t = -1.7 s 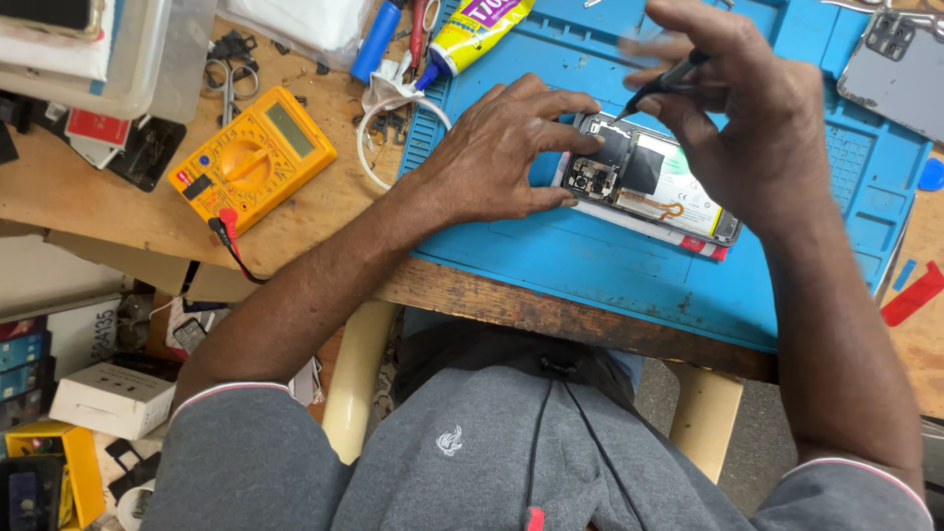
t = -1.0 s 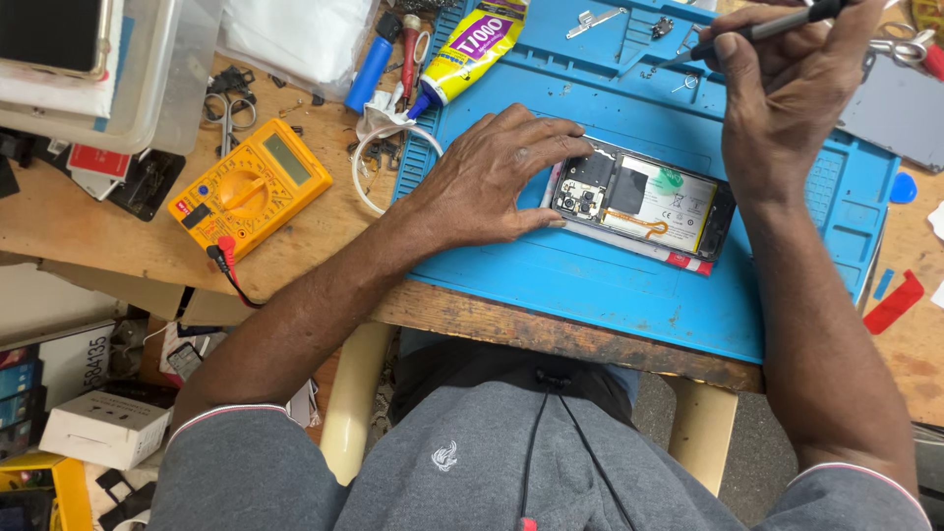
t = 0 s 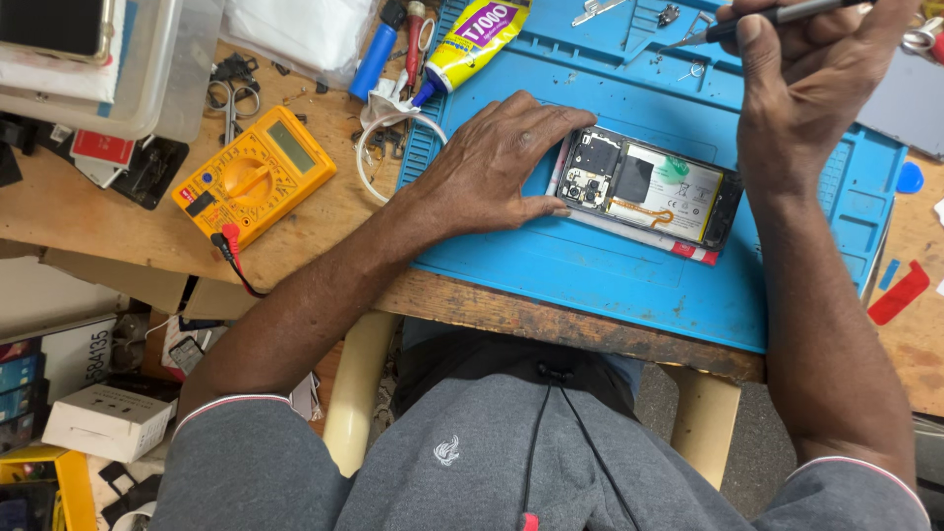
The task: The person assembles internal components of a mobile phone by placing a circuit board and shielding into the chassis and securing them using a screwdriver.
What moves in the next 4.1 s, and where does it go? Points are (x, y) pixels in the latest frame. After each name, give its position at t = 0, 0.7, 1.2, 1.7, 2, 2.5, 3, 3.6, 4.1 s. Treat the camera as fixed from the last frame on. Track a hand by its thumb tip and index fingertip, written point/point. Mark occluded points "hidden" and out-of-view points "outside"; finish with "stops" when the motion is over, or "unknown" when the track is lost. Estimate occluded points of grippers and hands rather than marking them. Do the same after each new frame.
black and silver precision screwdriver: (767, 21) (680, 166) (667, 171) (667, 173) (617, 188) (616, 167) (604, 173) (601, 182) (680, 119)
left hand: (560, 217)/(588, 118) (560, 213)/(592, 109) (562, 214)/(592, 110) (562, 214)/(592, 109) (565, 216)/(596, 122) (564, 212)/(592, 145) stops
right hand: (754, 37)/outside (654, 175)/(743, 118) (643, 180)/(720, 127) (640, 182)/(713, 131) (586, 199)/(610, 145) (587, 195)/(602, 129) (571, 191)/(589, 127) (576, 198)/(585, 138) (690, 97)/(748, 44)

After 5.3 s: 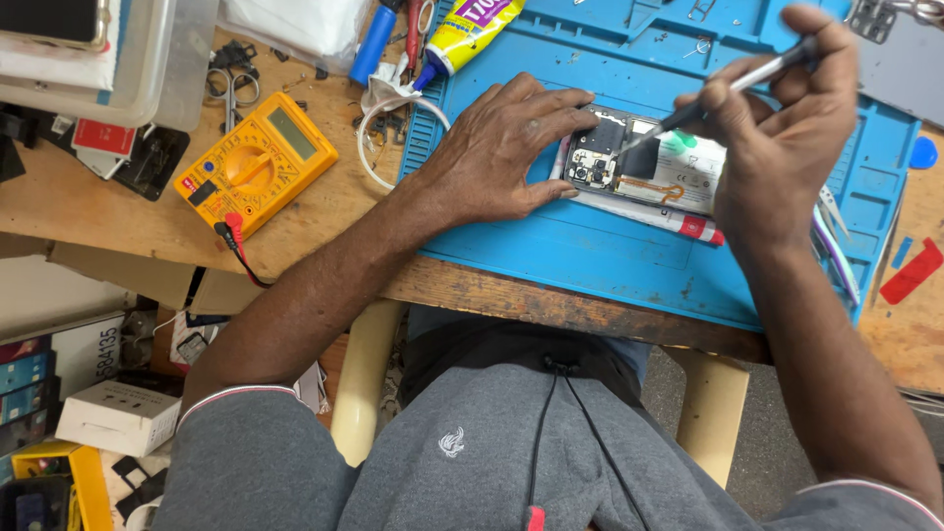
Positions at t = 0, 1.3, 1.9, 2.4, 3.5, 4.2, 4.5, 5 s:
black and silver precision screwdriver: (720, 93) (693, 124) (636, 172) (635, 164) (638, 166) (843, 1) outside (776, 11)
left hand: (565, 194)/(588, 118) (569, 199)/(591, 121) (572, 201)/(599, 114) (571, 201)/(594, 111) (571, 198)/(597, 63) stops
right hand: (713, 79)/(787, 27) (669, 127)/(735, 72) (606, 188)/(635, 138) (609, 187)/(634, 137) (601, 183)/(631, 129) (811, 48)/outside outside (750, 28)/outside

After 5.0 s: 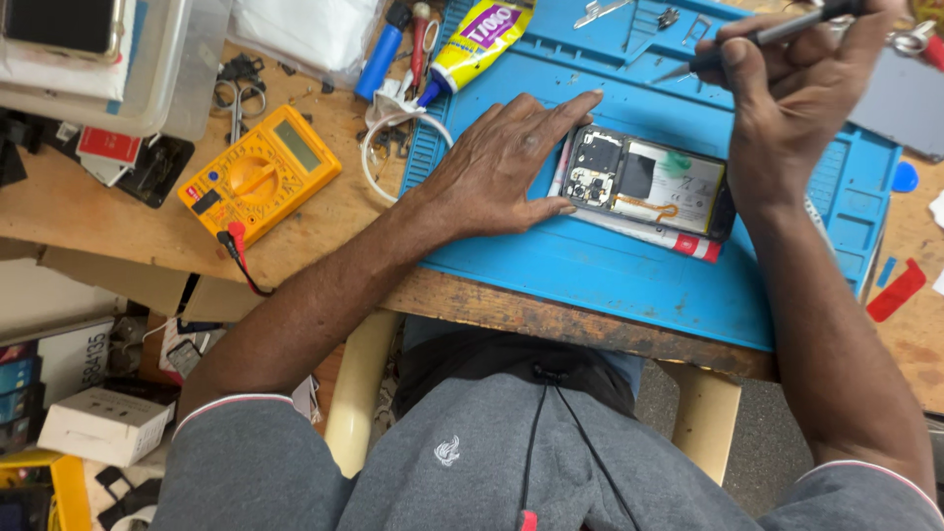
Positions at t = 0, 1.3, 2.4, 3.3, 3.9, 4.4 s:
black and silver precision screwdriver: (760, 40) (671, 95) (823, 119) (823, 180) (823, 179) (826, 196)
left hand: (563, 210)/(592, 86) (566, 210)/(589, 98) (556, 215)/(593, 93) (650, 277)/(706, 187) stops
right hand: (736, 54)/outside (654, 96)/(722, 30) (832, 116)/(817, 129) (804, 193)/(905, 153) (802, 188)/(904, 148) (792, 212)/(908, 179)

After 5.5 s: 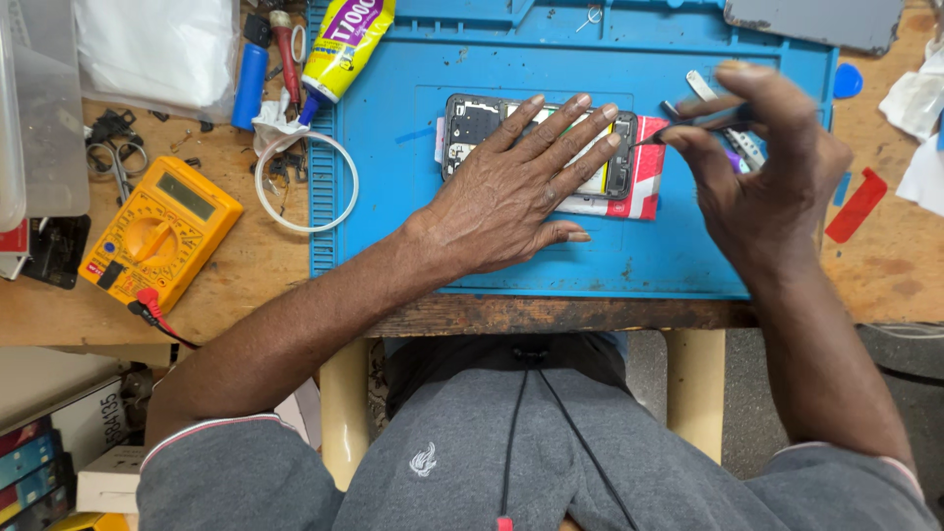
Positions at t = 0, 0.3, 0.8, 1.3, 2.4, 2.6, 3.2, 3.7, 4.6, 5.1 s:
black and silver precision screwdriver: (711, 124) (703, 117) (709, 111) (709, 111) (712, 121) outside outside outside (745, 122) (743, 124)
right hand: (667, 135)/(740, 81) (686, 121)/(737, 77) (661, 134)/(729, 71) (653, 127)/(718, 60) (693, 120)/(767, 74) (743, 22)/outside outside outside (727, 122)/(821, 68) (721, 126)/(816, 71)

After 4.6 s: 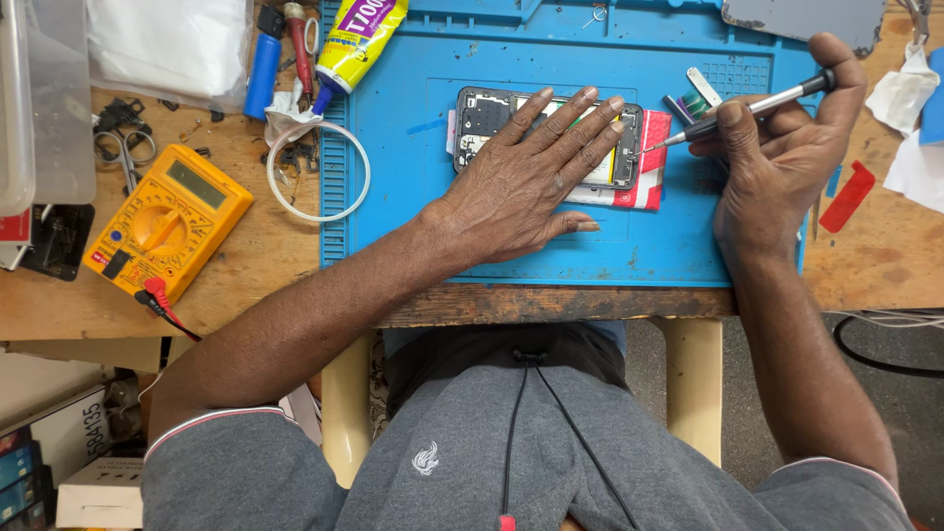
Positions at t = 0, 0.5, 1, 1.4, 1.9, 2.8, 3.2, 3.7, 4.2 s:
black and silver precision screwdriver: (740, 114) (738, 116) (740, 116) (743, 115) (745, 119) (696, 128) (711, 135) (693, 131) (696, 136)
right hand: (723, 114)/(812, 61) (717, 118)/(807, 64) (717, 119)/(806, 67) (723, 123)/(810, 69) (726, 131)/(820, 74) (658, 143)/(720, 93) (671, 143)/(736, 82) (656, 145)/(720, 86) (659, 150)/(721, 96)

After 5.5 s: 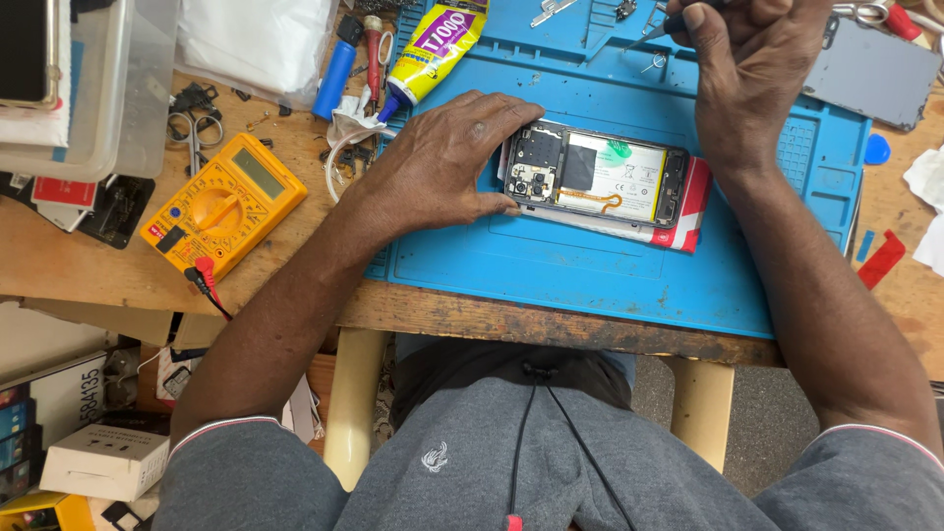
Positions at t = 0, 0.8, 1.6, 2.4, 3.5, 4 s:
black and silver precision screwdriver: (671, 22) (781, 184) (768, 186) (753, 194) (735, 225) (761, 231)
opened smartphone chassis with battery: (596, 174) (616, 181) stops
left hand: (511, 213)/(536, 107) (574, 194)/(594, 137) (651, 191)/(640, 188) (580, 113)/(563, 111) (615, 192)/(608, 185) (616, 217)/(613, 208)
right hand: (704, 18)/outside (760, 196)/(878, 147) (747, 193)/(851, 146) (733, 205)/(826, 151) (695, 222)/(765, 192) (722, 229)/(816, 201)

